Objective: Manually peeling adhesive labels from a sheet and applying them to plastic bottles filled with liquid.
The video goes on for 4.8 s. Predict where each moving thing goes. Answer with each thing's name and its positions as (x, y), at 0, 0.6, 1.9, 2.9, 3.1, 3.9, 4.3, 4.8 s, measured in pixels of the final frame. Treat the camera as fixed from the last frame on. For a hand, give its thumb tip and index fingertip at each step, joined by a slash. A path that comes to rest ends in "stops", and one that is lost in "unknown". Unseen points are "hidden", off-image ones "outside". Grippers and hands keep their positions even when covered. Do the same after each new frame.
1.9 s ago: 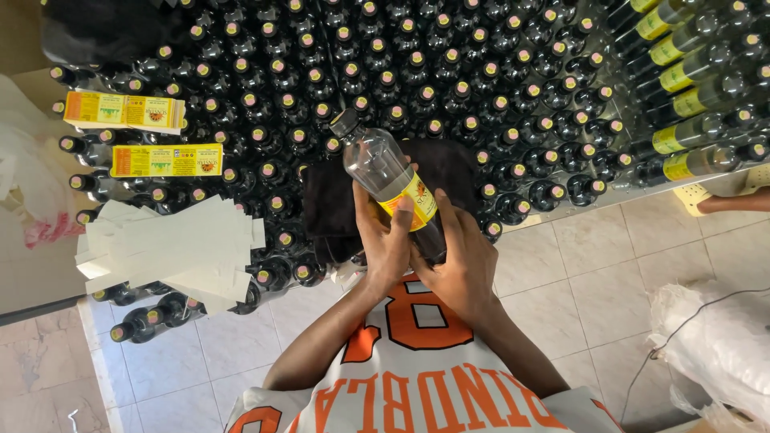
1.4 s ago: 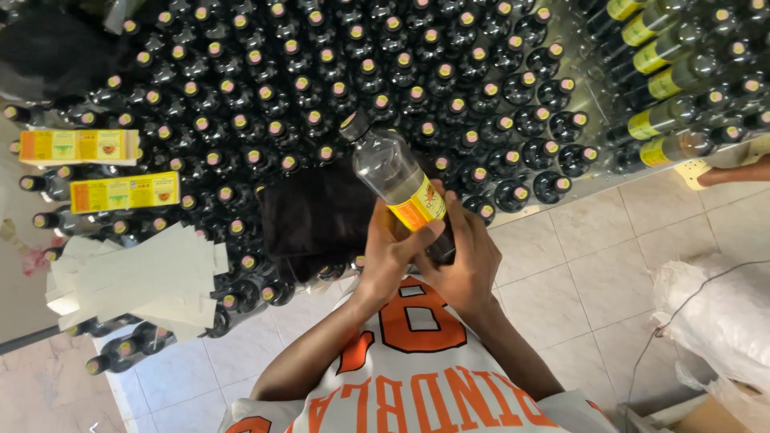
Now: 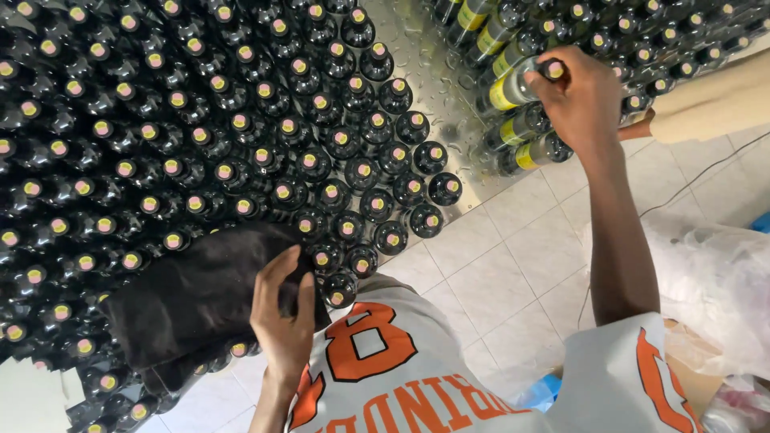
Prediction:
clear plastic bottle with black cap: (517, 87) (506, 103) hidden hidden hidden hidden hidden hidden
clear plastic bottle with black cap: hidden hidden hidden hidden (202, 293) (145, 324) (162, 315) (180, 307)
left hand: (309, 277)/(297, 253) (281, 284)/(271, 265) (241, 366)/(227, 354) (144, 396)/(131, 386) (100, 426)/(78, 418) (61, 429)/(39, 419) (86, 415)/(75, 401) (105, 399)/(91, 385)
right hand: (530, 77)/(544, 67) (520, 89)/(528, 77) unknown

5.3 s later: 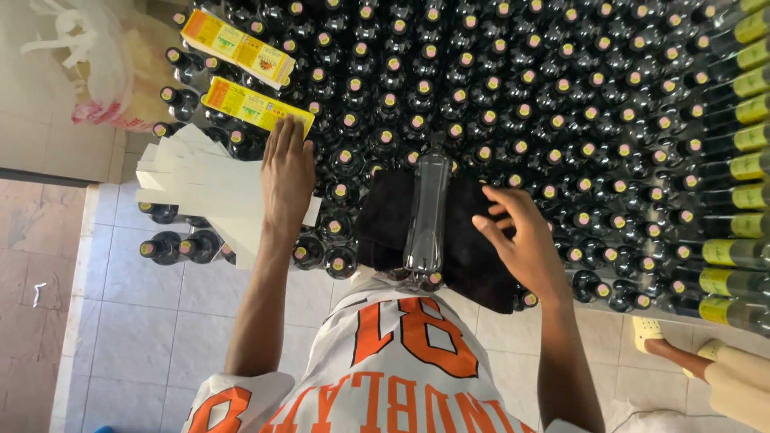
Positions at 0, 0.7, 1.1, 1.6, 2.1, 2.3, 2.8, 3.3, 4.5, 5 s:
yellow adhesive label: (257, 107) (244, 104) (494, 219) (494, 255) (449, 236) (474, 258) (500, 248) (390, 228) (430, 244) (432, 268)
white label backing strip: hidden hidden (501, 224) (502, 259) (454, 241) (479, 263) (383, 235) (308, 213) hidden hidden
left hand: (309, 144)/(300, 127) (276, 128)/(278, 121) (450, 222)/(452, 214) (491, 250)/(490, 234) (432, 218)/(426, 193) (477, 249)/(472, 215) (439, 285)/(468, 233) (267, 208)/(282, 234) (398, 247)/(403, 240) (403, 255)/(405, 252)
right hand: (475, 222)/(484, 189) (488, 241)/(499, 213) (454, 237)/(485, 208) (505, 244)/(510, 235) (531, 273)/(533, 252) (504, 260)/(508, 248) (458, 266)/(455, 254) (428, 245)/(426, 236) (424, 297)/(420, 271) (460, 269)/(462, 260)

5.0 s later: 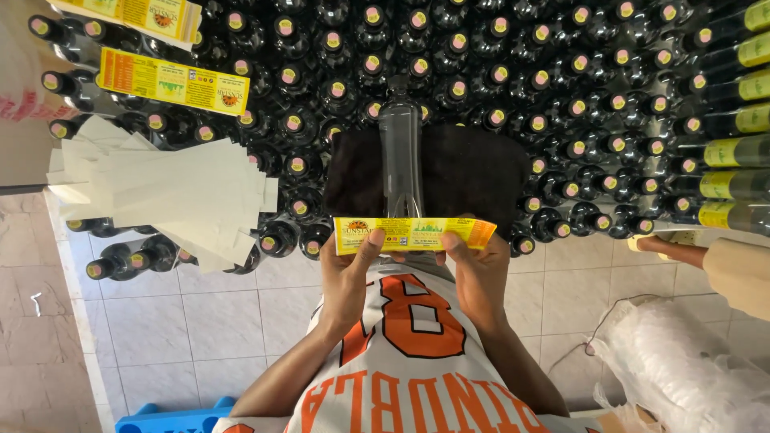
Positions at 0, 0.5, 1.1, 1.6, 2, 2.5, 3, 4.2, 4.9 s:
clear plastic bottle with black cap: (403, 166) (403, 166) (403, 166) (403, 166) (403, 166) (403, 166) (403, 166) (397, 160) (455, 173)
yellow adhesive label: (415, 235) (409, 202) (411, 198) (417, 170) (412, 168) (409, 168) (407, 170) (402, 168) (450, 200)
left hand: (378, 234)/(381, 228) (386, 199)/(381, 174) (382, 195)/(373, 174) (388, 165)/(386, 157) (380, 166)/(377, 148) (377, 166)/(374, 147) (377, 166)/(374, 148) (383, 166)/(375, 148) (446, 181)/(439, 160)
right hand: (444, 234)/(446, 222) (432, 200)/(429, 178) (434, 192)/(431, 180) (442, 168)/(445, 164) (434, 164)/(437, 161) (432, 165)/(435, 161) (431, 167)/(434, 163) (421, 166)/(430, 169) (423, 251)/(419, 203)

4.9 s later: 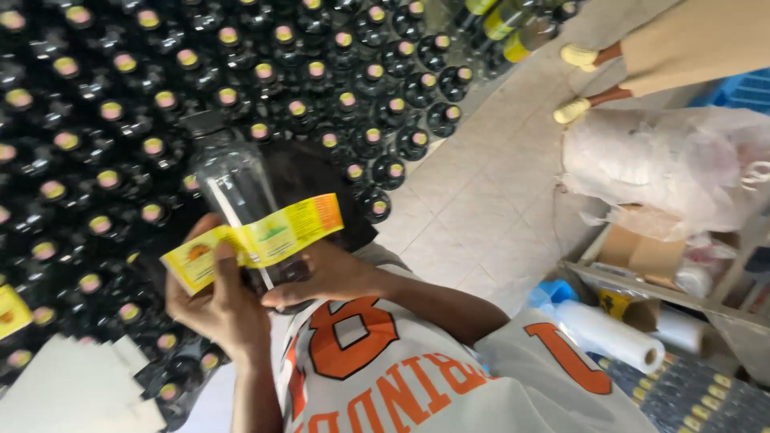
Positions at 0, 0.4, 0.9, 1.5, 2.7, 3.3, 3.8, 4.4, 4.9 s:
clear plastic bottle with black cap: (247, 214) (257, 207) (261, 223) (225, 331) (166, 328) (172, 307) (186, 279) (188, 262) (207, 265)
yellow adhesive label: (256, 242) (283, 239) (289, 258) (285, 330) (227, 325) (234, 312) (235, 281) (238, 261) (246, 257)
left hand: (225, 239)/(208, 224) (227, 257)/(193, 237) (221, 311)/(205, 298) (238, 415)/(194, 311) (214, 360)/(130, 302) (248, 318)/(152, 288) (251, 287)/(165, 262) (258, 260)/(168, 241) (224, 254)/(150, 231)
right hand: (268, 303)/(246, 259) (291, 299)/(272, 237) (294, 274)/(279, 249) (266, 299)/(250, 256) (266, 359)/(216, 280) (253, 352)/(205, 244) (258, 305)/(239, 221) (271, 275)/(261, 205) (274, 275)/(273, 200)

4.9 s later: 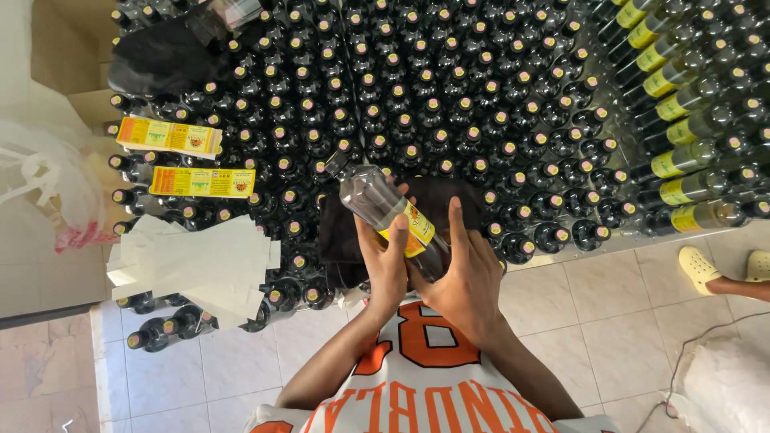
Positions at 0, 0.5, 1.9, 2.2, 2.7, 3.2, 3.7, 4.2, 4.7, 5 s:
clear plastic bottle with black cap: (391, 216) (450, 195) (676, 128) (677, 130) hidden hidden hidden hidden hidden hidden
clear plastic bottle with black cap: hidden hidden hidden hidden hidden hidden outside (450, 167) (366, 207) (375, 213)
yellow adhesive label: (409, 230) (464, 219) (666, 133) (668, 135) hidden hidden hidden hidden hidden hidden
left hand: (404, 216)/(366, 180) (510, 259)/(484, 201) (472, 225)/(431, 191) (473, 223)/(433, 190) (460, 235)/(423, 203) (413, 279)/(366, 266) (377, 262)/(350, 243) (375, 245)/(375, 223) (364, 261)/(366, 240) (368, 261)/(367, 239)
right hand: (410, 257)/(456, 202) (458, 249)/(520, 195) (691, 115)/(705, 108) (696, 116)/(710, 110) (636, 44)/(653, 12) unknown

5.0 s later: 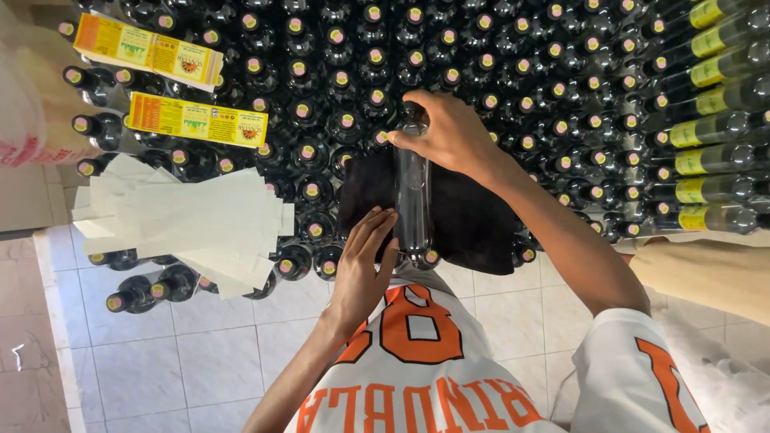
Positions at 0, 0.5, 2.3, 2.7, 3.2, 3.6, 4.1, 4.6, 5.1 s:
left hand: (396, 240)/(397, 216) (393, 233)/(394, 214) (508, 246)/(539, 186) (562, 300)/(584, 218) (420, 232)/(462, 142) (548, 207)/(590, 173) (548, 315)/(576, 206) (479, 234)/(481, 164) (328, 144)/(312, 115)
right hand: (392, 136)/(407, 101) (380, 140)/(397, 107) (546, 265)/(555, 151) (645, 203)/(572, 134) (498, 318)/(475, 231) (508, 206)/(485, 164) (541, 257)/(480, 190) (469, 234)/(477, 148) (524, 176)/(496, 153)

